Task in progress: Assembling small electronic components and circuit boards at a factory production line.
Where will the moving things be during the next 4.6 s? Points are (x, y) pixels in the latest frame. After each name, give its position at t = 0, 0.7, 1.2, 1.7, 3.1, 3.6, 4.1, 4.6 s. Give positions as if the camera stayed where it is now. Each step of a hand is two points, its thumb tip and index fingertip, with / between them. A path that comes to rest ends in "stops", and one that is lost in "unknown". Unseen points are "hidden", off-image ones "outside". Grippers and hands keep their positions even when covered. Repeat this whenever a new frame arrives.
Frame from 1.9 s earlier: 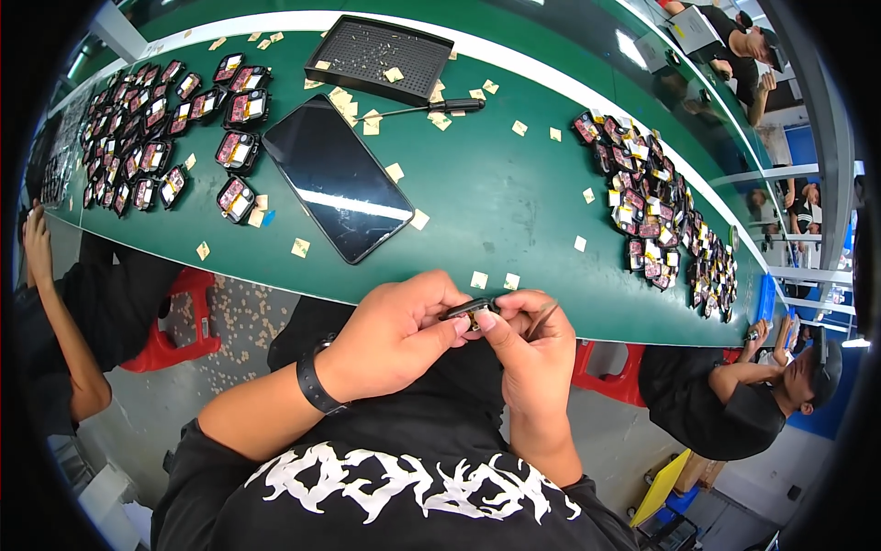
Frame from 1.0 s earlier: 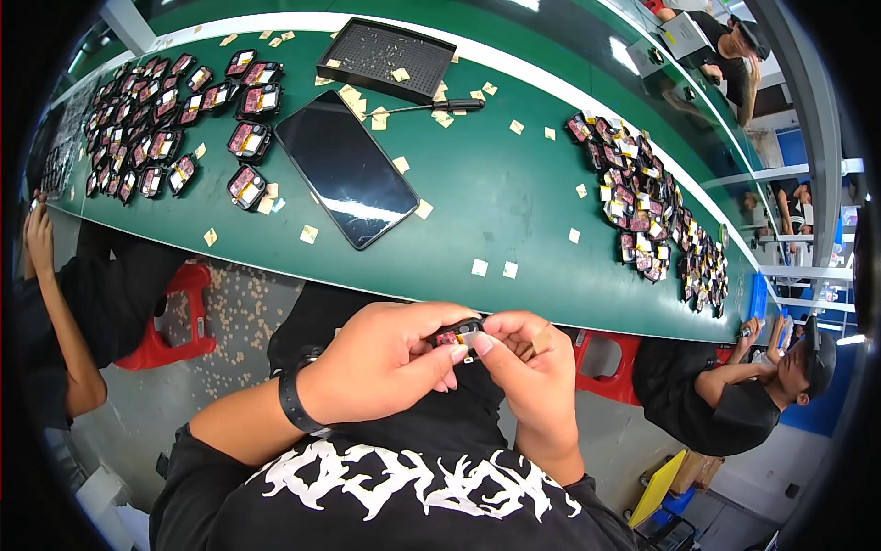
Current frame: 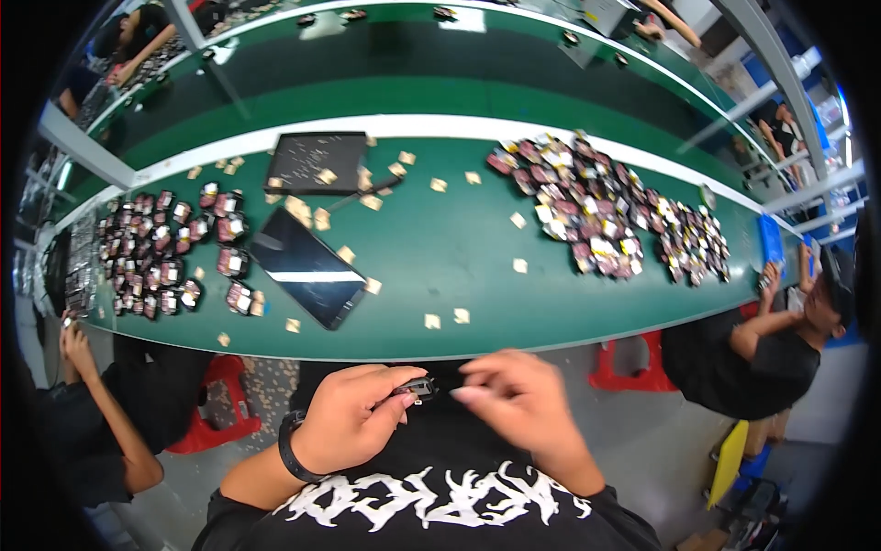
black module with red circuit board: (414, 390) (187, 266) (195, 289) stops
black module with red circuit board: (584, 258) (590, 271) (394, 339) (355, 318) (378, 334) (387, 333) (395, 355) (384, 377)
thin metal tweezers: hidden hidden (441, 412) (415, 349) hidden hidden hidden hidden
left hand: (403, 396)/(419, 371) (191, 264)/(186, 264) (328, 324)/(343, 285) (363, 335)/(372, 304) (385, 343)/(395, 327) (391, 344)/(400, 325) (391, 372)/(408, 347) (391, 394)/(405, 357)
right hand: (472, 384)/(481, 365) (600, 288)/(601, 279) (439, 371)/(427, 355) (419, 359)/(414, 348) (417, 348)/(419, 339) (416, 348)/(418, 339) (418, 354)/(431, 348) (405, 374)/(415, 379)

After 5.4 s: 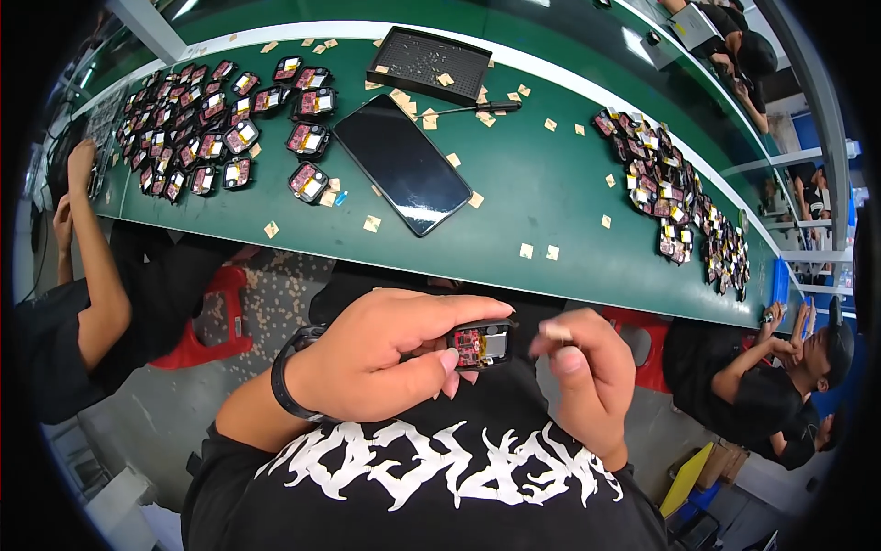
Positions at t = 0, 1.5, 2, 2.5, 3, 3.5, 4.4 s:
black module with red circuit board: (480, 343) (502, 312) (497, 314) (499, 310) (497, 302) (497, 309) (492, 304)
left hand: (445, 356)/(505, 310) (466, 318)/(515, 278) (466, 315)/(511, 280) (469, 306)/(508, 275) (466, 299)/(505, 269) (463, 305)/(511, 269) (461, 316)/(501, 269)
right hand: (543, 352)/(539, 343) (541, 347)/(541, 320) (539, 352)/(538, 327) (534, 350)/(538, 331) (535, 341)/(537, 324) (529, 349)/(523, 330) (539, 350)/(541, 328)

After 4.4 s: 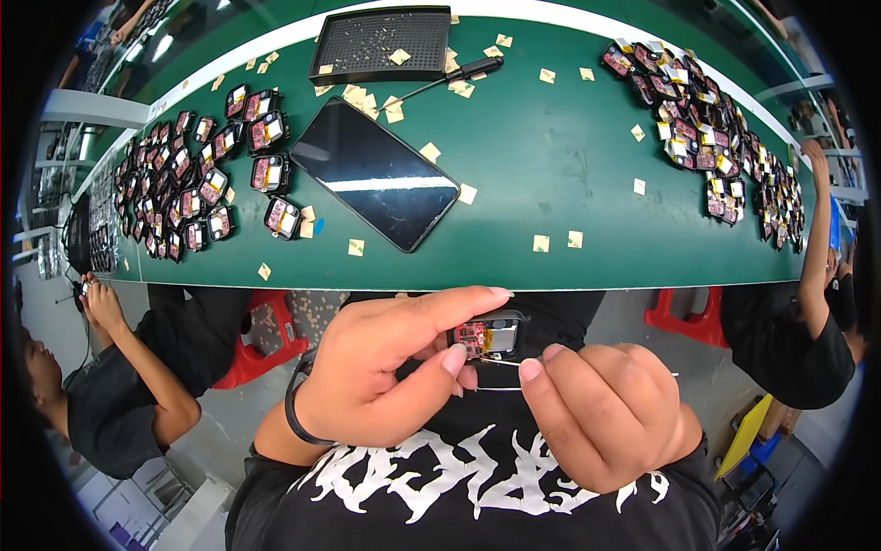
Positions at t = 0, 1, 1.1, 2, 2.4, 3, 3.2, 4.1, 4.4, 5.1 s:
black module with red circuit board: (487, 337) (479, 338) (483, 336) (154, 218) hidden hidden hidden hidden hidden (167, 192)
black module with red circuit board: hidden hidden hidden hidden hidden (670, 150) (670, 150) (675, 145) (615, 171) (465, 122)
thin metal tweezers: (509, 376) (504, 367) (531, 363) (651, 225) (657, 255) (646, 245) (649, 232) (662, 171) (596, 251) (552, 282)
left hand: (454, 353)/(494, 294) (466, 355)/(506, 295) (474, 347)/(501, 296) (202, 189)/(182, 178) (296, 273)/(282, 219) (261, 253)/(241, 194) (259, 244)/(236, 189) (275, 226)/(251, 193) (461, 154)/(489, 116) (453, 135)/(469, 81)
right hand: (548, 384)/(548, 364) (551, 381)/(535, 360) (570, 366)/(550, 353) (659, 237)/(659, 219) (657, 259)/(661, 232) (650, 245)/(656, 223) (654, 226)/(662, 206) (683, 179)/(683, 173) (630, 228)/(631, 214) (549, 221)/(551, 197)

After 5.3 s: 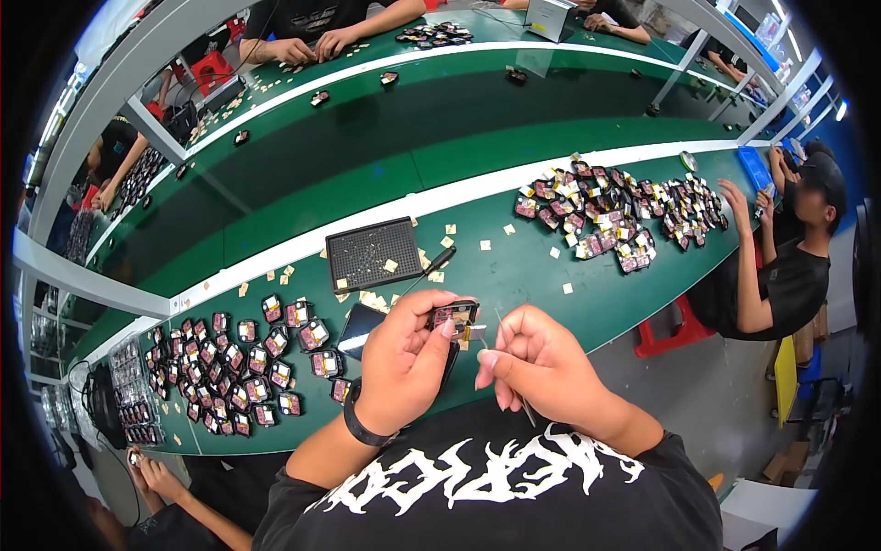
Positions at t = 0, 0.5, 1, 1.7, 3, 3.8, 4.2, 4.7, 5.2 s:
black module with red circuit board: (456, 317) (457, 318) (455, 319) (452, 325) (466, 332) (465, 352) (455, 358) (460, 370) (461, 389)
thin metal tweezers: (518, 386) (513, 388) hidden hidden hidden hidden hidden hidden (541, 402)
left hand: (449, 328)/(449, 301) (451, 329)/(449, 299) (451, 334)/(447, 313) (446, 330)/(439, 311) (460, 351)/(467, 319) (470, 368)/(469, 344) (465, 374)/(464, 347) (460, 383)/(467, 343) (449, 411)/(473, 353)
right hand: (487, 354)/(497, 346) (483, 349)/(502, 343) (486, 348)/(501, 344) (482, 349)/(490, 320) (478, 326)/(490, 317) (477, 350)/(471, 352) (468, 355)/(467, 356) (485, 372)/(469, 370) (504, 407)/(536, 398)

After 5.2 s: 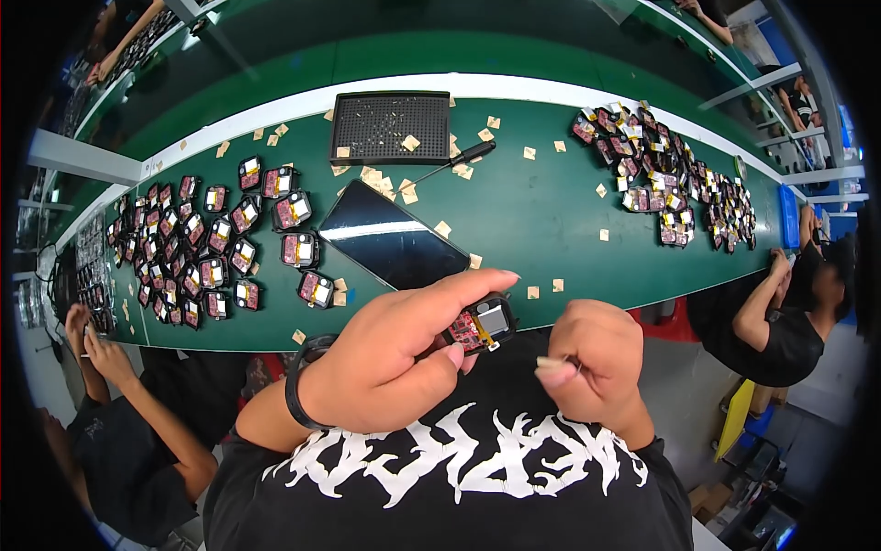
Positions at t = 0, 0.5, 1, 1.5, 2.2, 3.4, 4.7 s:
black module with red circuit board: (480, 325) (486, 331) (494, 339) (490, 346) (491, 352) (487, 359) (261, 257)
thin metal tweezers: (567, 365) (507, 368) (501, 365) (503, 379) (500, 384) (492, 389) hidden
left hand: (453, 349)/(501, 278) (440, 357)/(507, 273) (439, 362)/(506, 271) (441, 363)/(510, 280) (435, 370)/(514, 288) (434, 376)/(509, 294) (271, 257)/(261, 263)
right hand: (522, 360)/(560, 357) (525, 363)/(538, 348) (539, 356)/(537, 350) (538, 370)/(542, 365) (533, 374)/(540, 371) (529, 374)/(534, 375) (602, 154)/(602, 138)

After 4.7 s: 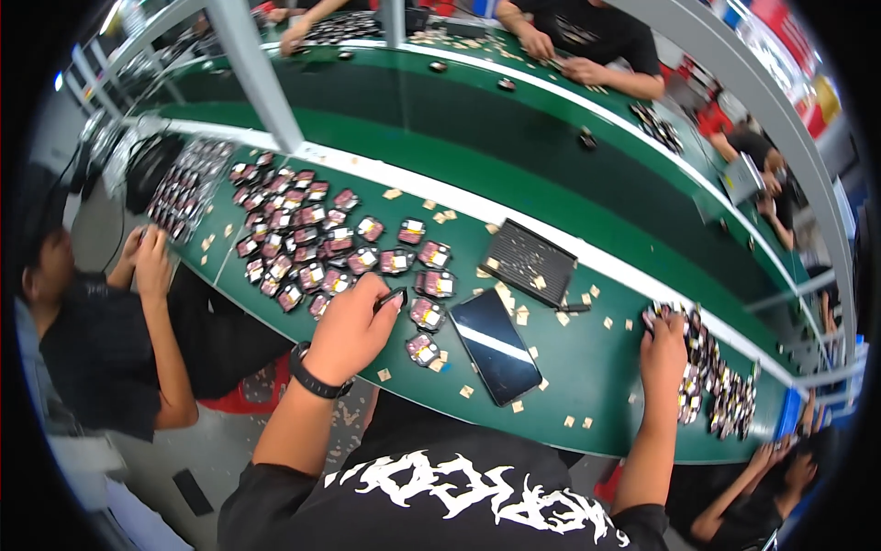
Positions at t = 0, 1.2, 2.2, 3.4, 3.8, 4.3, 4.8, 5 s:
black module with red circuit board: (651, 320) (506, 395) (505, 439) (545, 419) (548, 408) (559, 392) stops
left hand: (396, 304)/(383, 302) (505, 405)/(515, 364) (495, 441)/(521, 415) (534, 426)/(550, 398) (537, 411)/(555, 396) (546, 403)/(566, 383) stops
right hand: (651, 336)/(656, 323) (554, 429)/(553, 401) (517, 445)/(516, 447) (564, 436)/(561, 427) (555, 414)/(558, 409) (559, 408)/(564, 408) (555, 405)/(558, 405) (569, 394)/(573, 393)

